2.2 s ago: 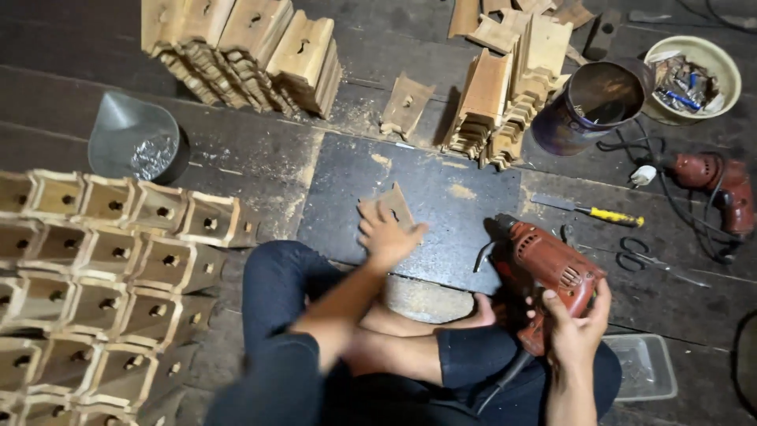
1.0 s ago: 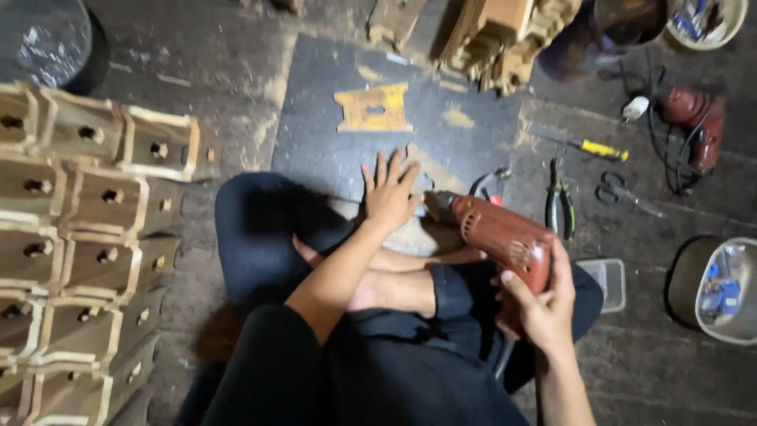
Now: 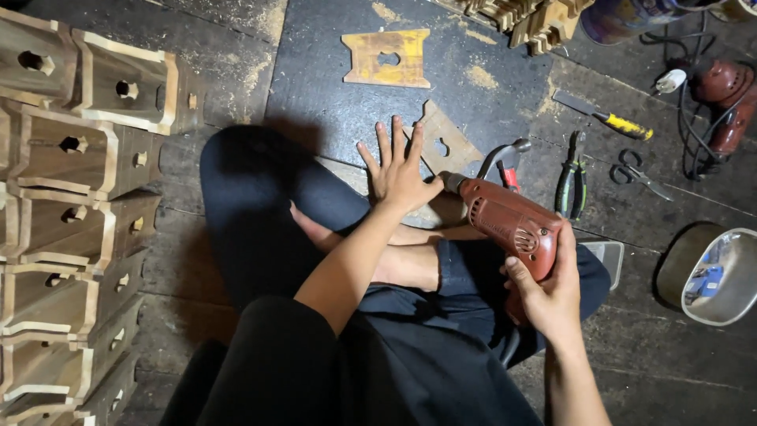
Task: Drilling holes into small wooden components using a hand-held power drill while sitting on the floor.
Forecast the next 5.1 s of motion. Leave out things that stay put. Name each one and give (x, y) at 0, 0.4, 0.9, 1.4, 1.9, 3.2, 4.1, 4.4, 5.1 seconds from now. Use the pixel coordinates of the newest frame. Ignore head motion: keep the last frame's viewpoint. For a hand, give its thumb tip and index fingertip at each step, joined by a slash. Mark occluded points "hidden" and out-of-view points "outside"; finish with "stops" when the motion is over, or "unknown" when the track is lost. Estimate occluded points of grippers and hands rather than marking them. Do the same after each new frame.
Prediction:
red power drill: (512, 225) (493, 208) (500, 186) (478, 164) (464, 157) (478, 175) (575, 218) (526, 213) (514, 206)
brown notched wooden plate: (442, 144) (442, 144) (437, 138) (430, 129) (430, 123) (439, 135) (440, 147) (447, 137) (447, 137)
left hand: (439, 182)/(418, 125) (426, 181)/(418, 125) (422, 169)/(404, 119) (413, 144)/(404, 122) (428, 160)/(405, 122) (433, 173)/(411, 120) (423, 175)/(418, 147) (438, 174)/(436, 130) (439, 168)/(436, 131)
right hand: (509, 257)/(558, 214) (489, 247)/(526, 187) (508, 226)/(549, 171) (482, 190)/(521, 131) (475, 190)/(505, 121) (491, 211)/(513, 148) (574, 248)/(634, 206) (531, 250)/(577, 205) (516, 234)/(556, 185)

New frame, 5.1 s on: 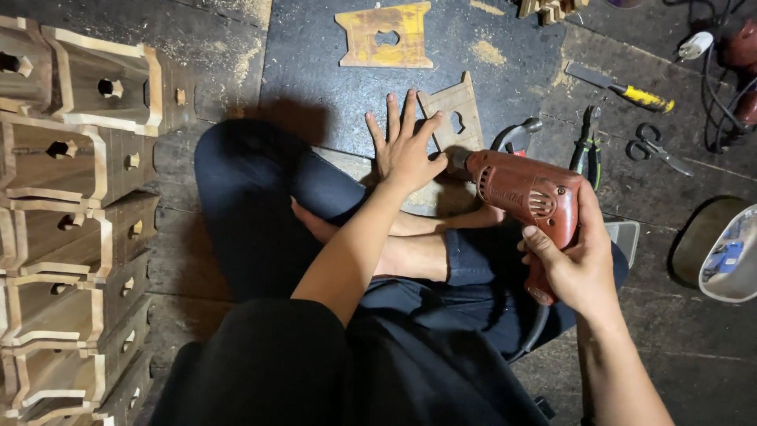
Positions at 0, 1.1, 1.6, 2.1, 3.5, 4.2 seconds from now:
red power drill: (526, 195) (571, 161) (514, 128) (505, 117) (522, 154) (498, 150)
left hand: (445, 154)/(441, 115) (428, 136)/(423, 97) (422, 110)/(418, 91) (422, 111)/(418, 91) (438, 134)/(420, 83) (445, 146)/(420, 83)
right hand: (529, 226)/(571, 172) (574, 198)/(618, 136) (521, 159)/(557, 97) (508, 148)/(531, 92) (528, 186)/(564, 129) (500, 190)/(529, 123)

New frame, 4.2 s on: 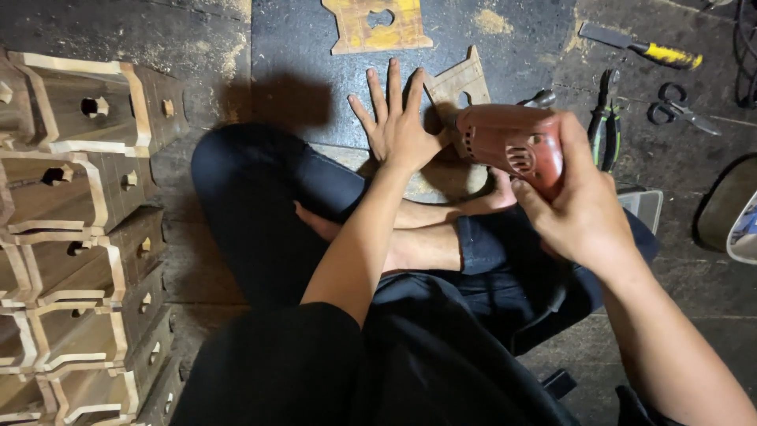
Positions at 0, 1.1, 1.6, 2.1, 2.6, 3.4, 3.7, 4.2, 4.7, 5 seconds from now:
red power drill: (511, 144) (606, 174) (601, 171) (605, 168) (559, 190) (516, 194) (509, 192) (484, 183) (518, 173) (494, 122)
brown notched wooden plate: (459, 95) (445, 94) outside outside outside hidden hidden hidden hidden hidden
yellow-stained wooden plate: (380, 20) (380, 20) (380, 20) (391, 8) (420, 106) (429, 107) stops
left hand: (451, 133)/(420, 68) (467, 122)/(440, 65) outside (405, 62)/outside (422, 140)/(415, 84) (422, 147)/(411, 81) (424, 143)/(412, 80) (415, 154)/(413, 81) (426, 146)/(405, 71) (396, 100)/(394, 73)
right hand: (515, 187)/(544, 113) (603, 207)/(654, 179) (598, 199)/(641, 169) (603, 203)/(651, 174) (564, 229)/(617, 181) (525, 230)/(566, 177) (519, 231)/(560, 173) (488, 226)/(521, 149) (531, 218)/(570, 140) (503, 164)/(544, 88)

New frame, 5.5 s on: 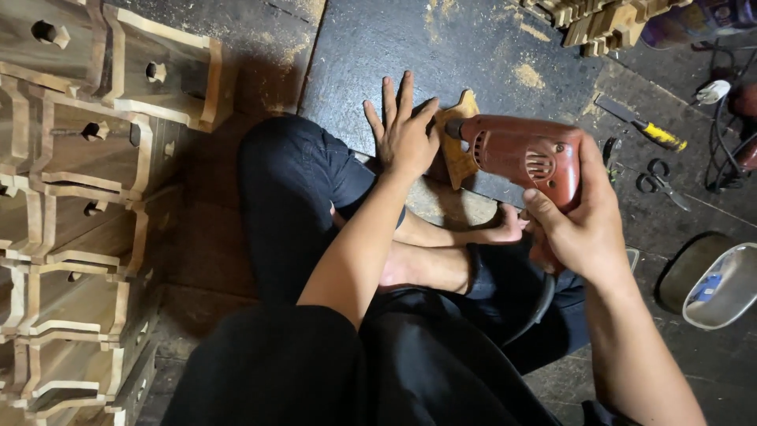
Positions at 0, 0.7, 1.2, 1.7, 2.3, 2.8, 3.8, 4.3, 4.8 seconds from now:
red power drill: (524, 156) (536, 177) (533, 193) (513, 189) (607, 236) (567, 220) (539, 204) (570, 193) (538, 144)
yellow-stained wooden plate: (457, 136) (459, 139) (466, 137) (467, 132) (470, 126) (477, 127) (478, 127) (472, 122) (468, 121)
left hand: (435, 129)/(439, 102) (439, 150)/(440, 99) (446, 153)/(441, 99) (448, 170)/(441, 101) (445, 160)/(451, 117) (459, 162)/(460, 111) (462, 165)/(461, 110) (459, 163)/(449, 103) (440, 120)/(443, 97)
right hand: (531, 190)/(557, 132) (542, 214)/(576, 151) (535, 227)/(573, 170) (517, 229)/(556, 162) (602, 277)/(663, 230) (569, 257)/(622, 211) (536, 239)/(582, 181) (573, 228)/(615, 169) (543, 179)/(581, 119)

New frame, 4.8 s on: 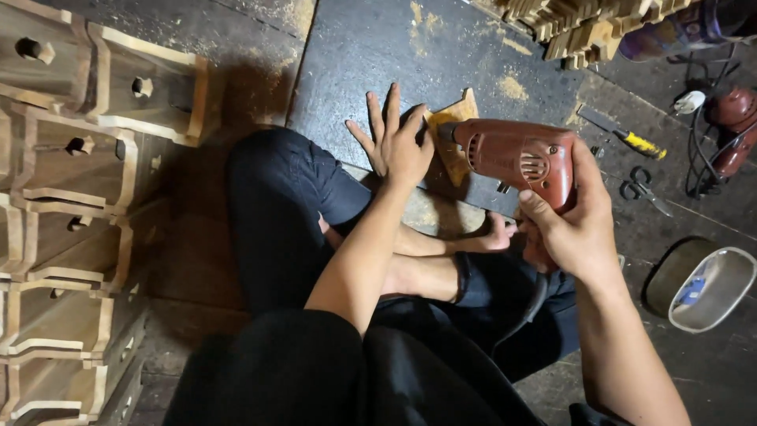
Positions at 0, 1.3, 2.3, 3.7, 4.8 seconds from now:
red power drill: (518, 157) (562, 196) (509, 195) (629, 245) (623, 239)
yellow-stained wooden plate: (453, 134) (456, 135) (457, 133) outside outside
left hand: (426, 132)/(428, 110) (445, 157)/(426, 106) (447, 170)/(428, 104) (489, 46)/outside outside
right hand: (524, 191)/(558, 133) (563, 231)/(613, 181) (512, 233)/(553, 167) (625, 277)/(662, 261) (616, 266)/(658, 258)

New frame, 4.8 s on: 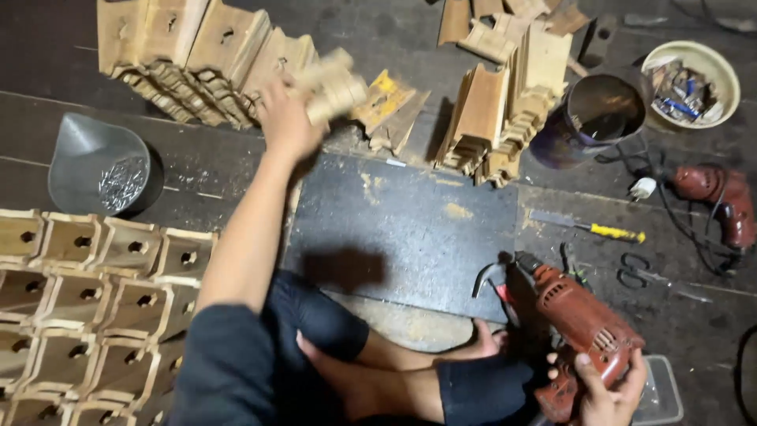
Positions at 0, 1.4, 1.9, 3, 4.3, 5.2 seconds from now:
red power drill: (582, 325) (570, 333) (536, 349) (479, 332) (424, 290) (400, 290)
pale notched wooden plate: (324, 78) (410, 273) (408, 263) (412, 267) (399, 264) (403, 258)
pale notched wooden plate: (337, 98) (366, 195) stops
left hand: (325, 127)/(317, 100) (377, 279)/(407, 260) (405, 290)/(395, 268) (424, 298)/(391, 262) (392, 287)/(381, 259) (410, 286)/(384, 262)
right hand: (582, 355)/(630, 342) (571, 363)/(622, 351) (540, 391)/(582, 351) (487, 370)/(519, 321) (435, 322)/(456, 269) (406, 317)/(418, 257)

